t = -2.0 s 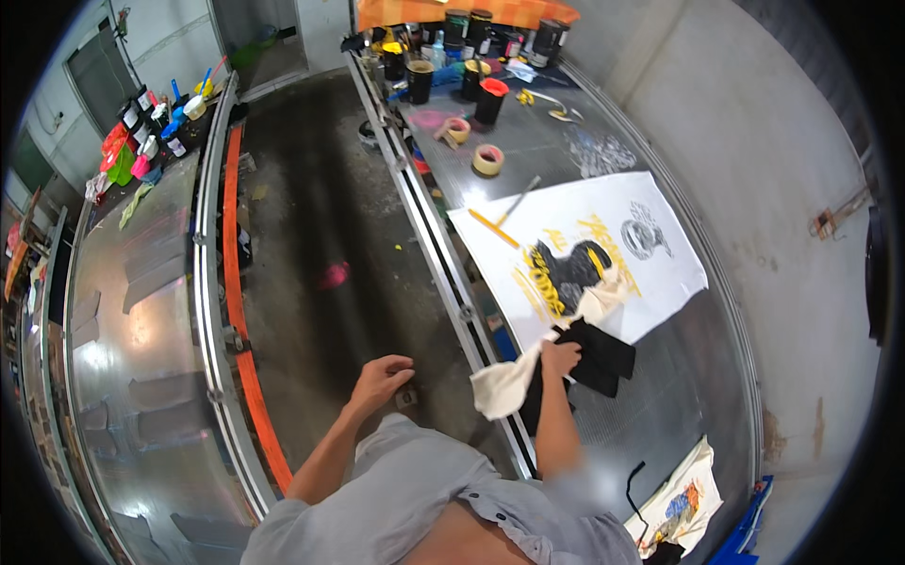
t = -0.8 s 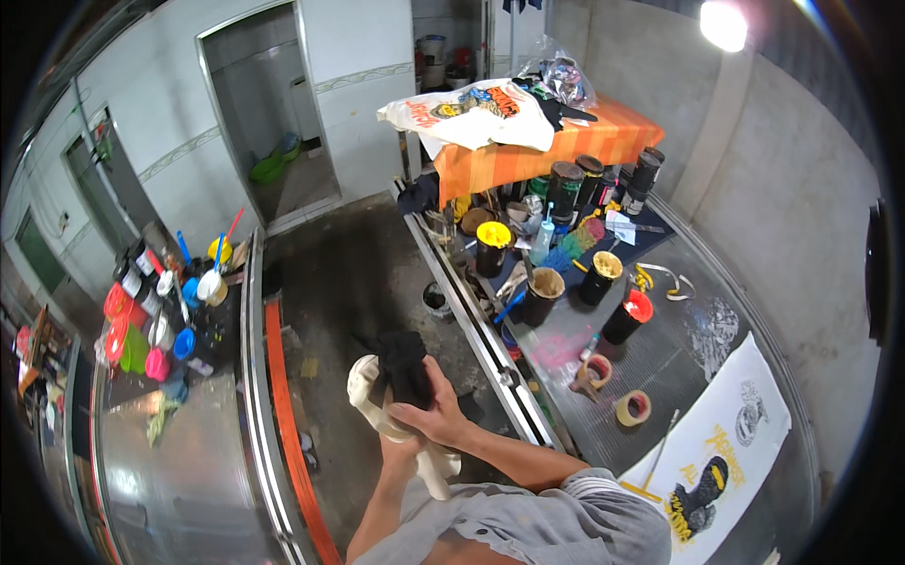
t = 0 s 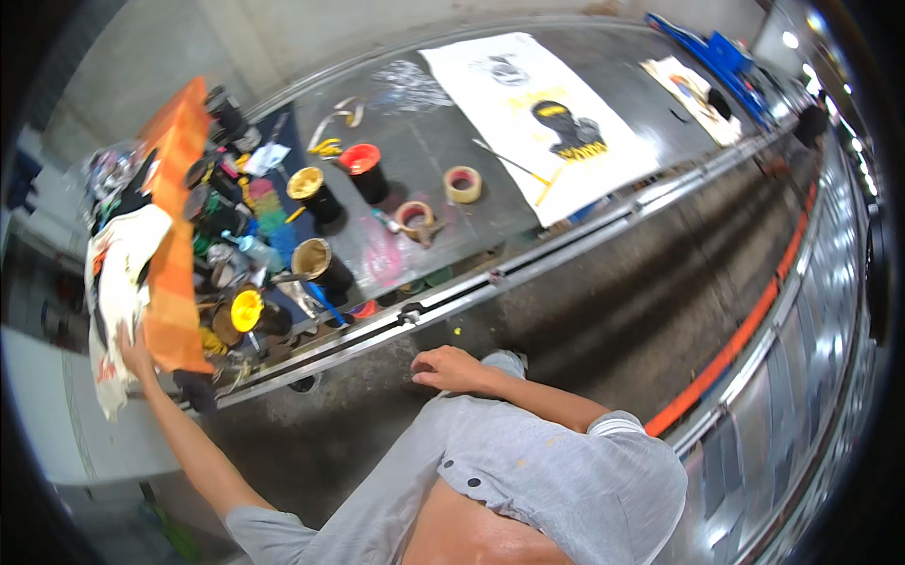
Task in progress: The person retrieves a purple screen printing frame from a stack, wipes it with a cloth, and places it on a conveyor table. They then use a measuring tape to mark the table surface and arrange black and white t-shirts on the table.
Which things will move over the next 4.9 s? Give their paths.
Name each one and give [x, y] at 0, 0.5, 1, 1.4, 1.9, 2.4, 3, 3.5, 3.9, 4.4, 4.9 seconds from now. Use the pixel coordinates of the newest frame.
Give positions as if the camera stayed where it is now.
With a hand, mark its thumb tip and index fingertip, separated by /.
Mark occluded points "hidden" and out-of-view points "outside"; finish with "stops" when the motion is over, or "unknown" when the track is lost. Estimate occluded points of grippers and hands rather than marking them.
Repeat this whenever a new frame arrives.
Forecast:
bundle of cream and black cloths: [116, 328] [177, 222] stops
cream t-shirt with dice print: [693, 99] [693, 99] [693, 99] [693, 99] [693, 99] [693, 99] [693, 99] [693, 99] [700, 101] [725, 107] [687, 63]
black t-shirt: [718, 103] [718, 103] [718, 103] [718, 103] [718, 103] [718, 103] [718, 103] [718, 103] [727, 107] [753, 140] [746, 100]
long black strip: [679, 116] [679, 116] [679, 116] [679, 116] [679, 116] [679, 116] [679, 116] [679, 116] [679, 116] [713, 166] [704, 127]
left hand: [131, 325]/[119, 321] [266, 402]/[260, 400] [489, 369]/[480, 362] [542, 329]/[538, 318] [639, 314]/[633, 306] [700, 265]/[698, 267] [707, 141]/[708, 146] [674, 114]/[673, 117] [673, 107]/[665, 111] [723, 89]/[717, 85] [710, 30]/[702, 20]
right hand: [418, 378]/[418, 368] [466, 359]/[464, 352] [509, 318]/[510, 314] [600, 315]/[598, 317] [665, 298]/[662, 292] [702, 261]/[696, 260] [738, 201]/[738, 202] [725, 125]/[737, 127] [722, 121]/[723, 118] [740, 148]/[737, 148] [721, 102]/[716, 100]

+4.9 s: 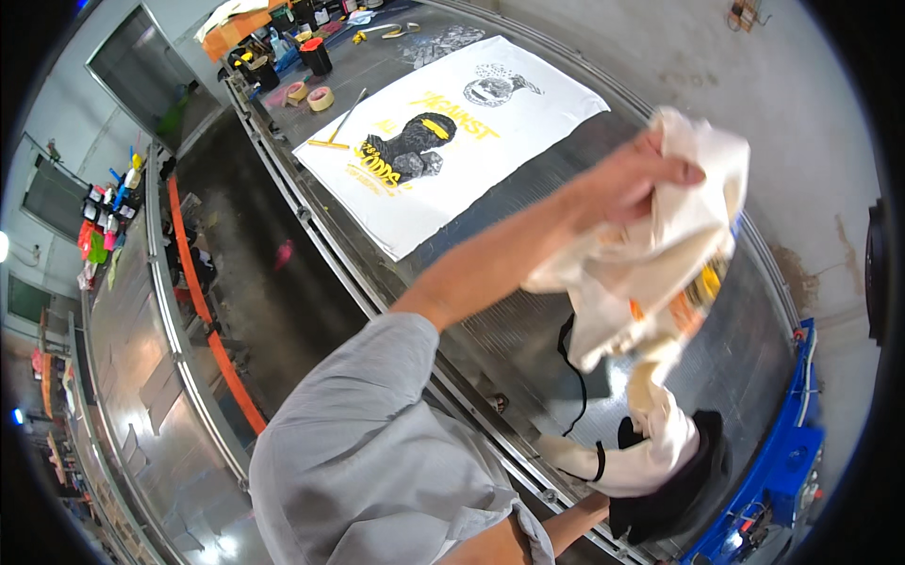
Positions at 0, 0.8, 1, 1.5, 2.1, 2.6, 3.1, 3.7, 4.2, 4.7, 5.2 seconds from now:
cream t-shirt with dice print: [653, 268] [403, 150] [398, 144] [389, 145] [389, 145] [389, 145] hidden hidden hidden hidden hidden
black t-shirt: [679, 487] [573, 287] [539, 239] [468, 152] [475, 159] [475, 159] hidden hidden hidden hidden hidden
long black strip: [580, 388] hidden hidden hidden [463, 243] hidden hidden hidden hidden hidden hidden
left hand: [697, 175]/[709, 148] [352, 163]/[353, 165] [348, 184]/[352, 183] [311, 228]/[316, 228] [293, 240]/[299, 241] [237, 271]/[240, 270] [234, 231]/[237, 232] [228, 229]/[230, 235] [199, 133]/[202, 136] [193, 131]/[195, 134] [154, 157]/[157, 160]

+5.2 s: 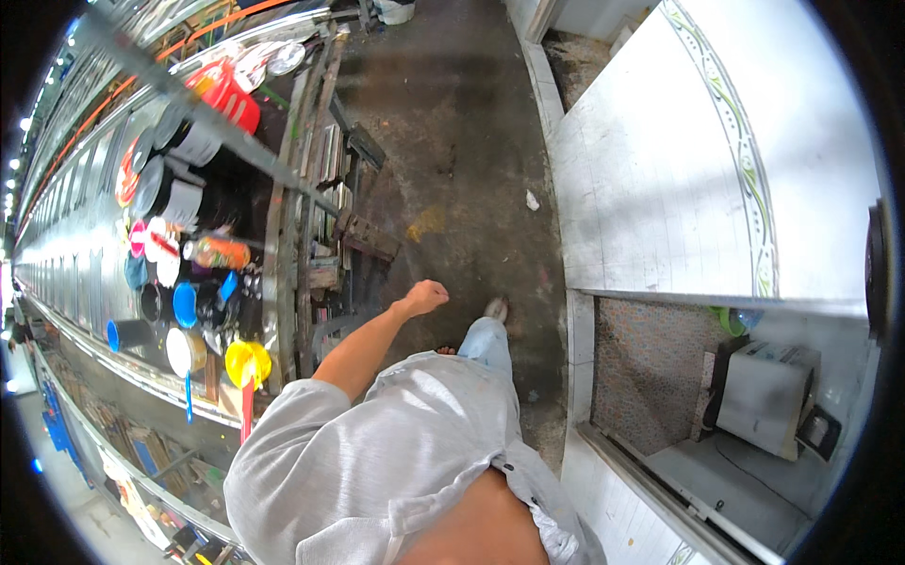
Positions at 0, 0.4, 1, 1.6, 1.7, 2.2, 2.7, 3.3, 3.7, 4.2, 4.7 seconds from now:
left hand: [445, 299]/[443, 298] [400, 255]/[401, 260] [419, 93]/[417, 97] outside/[432, 0] outside/[428, 3] outside outside outside outside outside outside
right hand: [517, 400]/[513, 406] [586, 248]/[587, 252] [542, 100]/[544, 106] outside outside outside outside outside outside outside outside

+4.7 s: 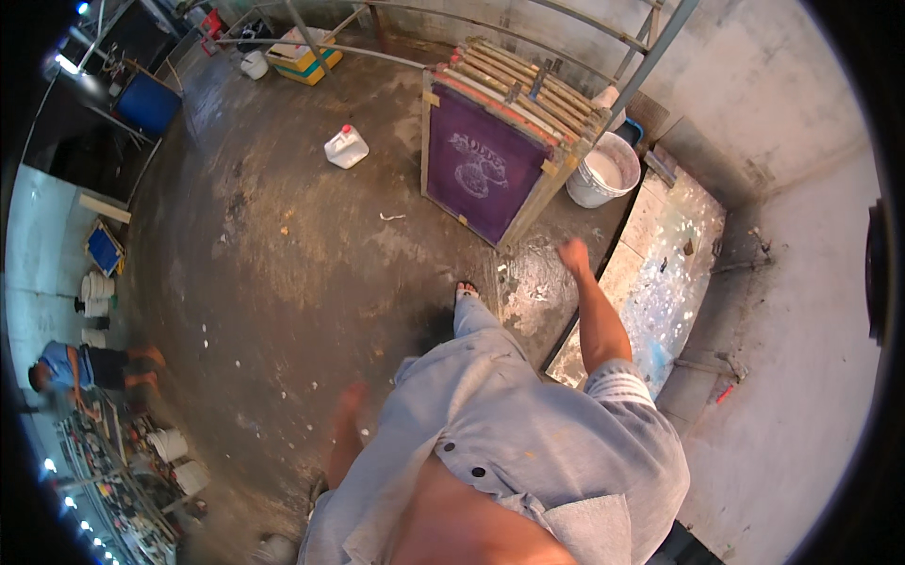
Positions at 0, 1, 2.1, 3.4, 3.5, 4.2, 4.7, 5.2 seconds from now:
purple screen with red-edged frame: [481, 162] [445, 208] [431, 211] [422, 214] [421, 217] [412, 218] [409, 224] [416, 216]
purple screen with white-edged frame: [495, 107] [495, 107] [448, 151] [436, 177] [435, 181] [429, 190] [424, 202] [430, 199]
purple screen with small emblem: hidden [514, 106] [499, 129] [446, 190] [443, 198] [430, 205] [428, 213] [436, 203]
purple screen with wooden frame: hidden [521, 98] [521, 98] [480, 136] [467, 147] [457, 169] [451, 193] [457, 189]
purple screen with wooden frame: hidden [508, 107] [508, 107] [508, 107] [508, 107] [508, 107] [508, 107] [480, 126]
left hand: [363, 385]/[365, 383] [398, 153]/[393, 173] [405, 153]/[392, 166] [394, 164]/[381, 173] [393, 166]/[380, 175] [387, 170]/[378, 178] [383, 175]/[373, 182] [390, 167]/[376, 176]
right hand: [556, 247]/[563, 245] [553, 188]/[571, 175] [557, 164]/[574, 152] [555, 186]/[564, 180] [542, 204]/[547, 198] [519, 232]/[521, 224] [575, 153]/[593, 139] [590, 144]/[603, 141]

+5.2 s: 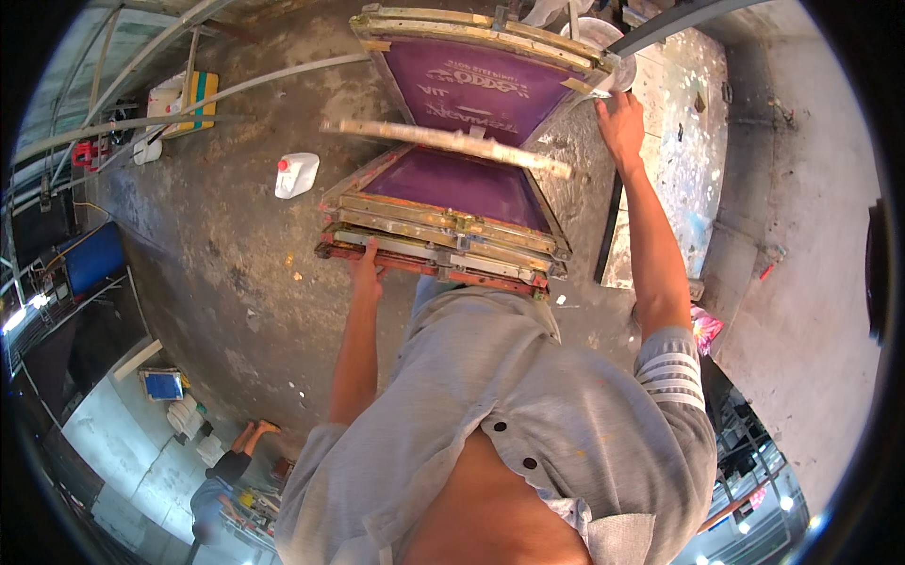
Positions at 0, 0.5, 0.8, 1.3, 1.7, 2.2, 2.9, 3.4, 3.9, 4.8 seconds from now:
purple screen with red-edged frame: [431, 267] [430, 258] [444, 255] [444, 255] [438, 253] [448, 169] [479, 164] [479, 164] hidden hidden
purple screen with white-edged frame: [438, 253] [436, 245] [447, 241] [447, 241] [441, 233] [448, 143] [475, 74] hidden hidden hidden
purple screen with small emblem: [441, 237] [438, 228] [448, 228] [446, 221] [439, 218] [459, 124] [486, 58] hidden hidden hidden
purple screen with wooden frame: [450, 198] [440, 212] [449, 211] [446, 204] [439, 201] [464, 104] [497, 44] hidden hidden hidden
purple screen with wooden frame: [450, 144] [443, 180] [462, 178] [474, 170] [471, 176] [506, 97] [524, 51] hidden hidden hidden
purple screen with 'Against All Odds' lettering: [474, 88] [471, 88] [430, 138] [564, 156] [629, 221] [594, 306] [456, 398] [511, 413] [539, 420] [643, 445]
left hand: [373, 238]/[361, 240] [362, 233]/[331, 236] [457, 203]/[433, 182] [467, 188]/[445, 172] [458, 182]/[445, 166] [492, 68]/[467, 73] [491, 0]/outside [534, 311]/[525, 289] [607, 302]/[602, 293] [672, 355]/[669, 353]
right hand: [596, 104]/[610, 92] [577, 105]/[588, 79] [542, 154]/[542, 150] [658, 207]/[654, 196] [670, 293]/[678, 285] [579, 391]/[587, 394] [416, 442]/[416, 442] [462, 451]/[459, 451] [514, 449]/[504, 450] [652, 463]/[644, 462]

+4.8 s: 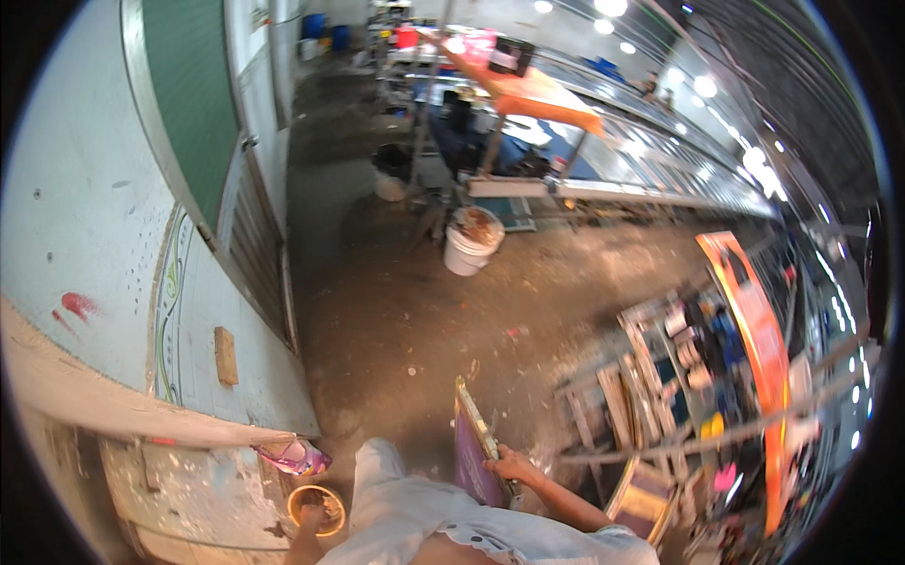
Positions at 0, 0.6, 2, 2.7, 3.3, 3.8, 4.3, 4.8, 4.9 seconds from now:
purple screen with 'Against All Odds' lettering: [478, 449] [399, 219] [345, 76] [335, 22] [323, 27] [329, 24] [335, 29] [335, 42] [335, 43]
left hand: [326, 505]/[327, 509] [325, 305]/[323, 306] [286, 108]/[285, 112] [316, 55]/[321, 66] [302, 31]/[301, 37] [307, 24]/[303, 29] [314, 28]/[310, 31] [313, 35]/[309, 39] [312, 36]/[309, 40]
right hand: [486, 463]/[499, 451] [424, 240]/[434, 239] [351, 78]/[354, 81] [338, 30]/[339, 30] [353, 12]/[347, 14] [344, 30]/[346, 34] [347, 32]/[348, 35] [376, 22]/[378, 23] [380, 21]/[383, 21]

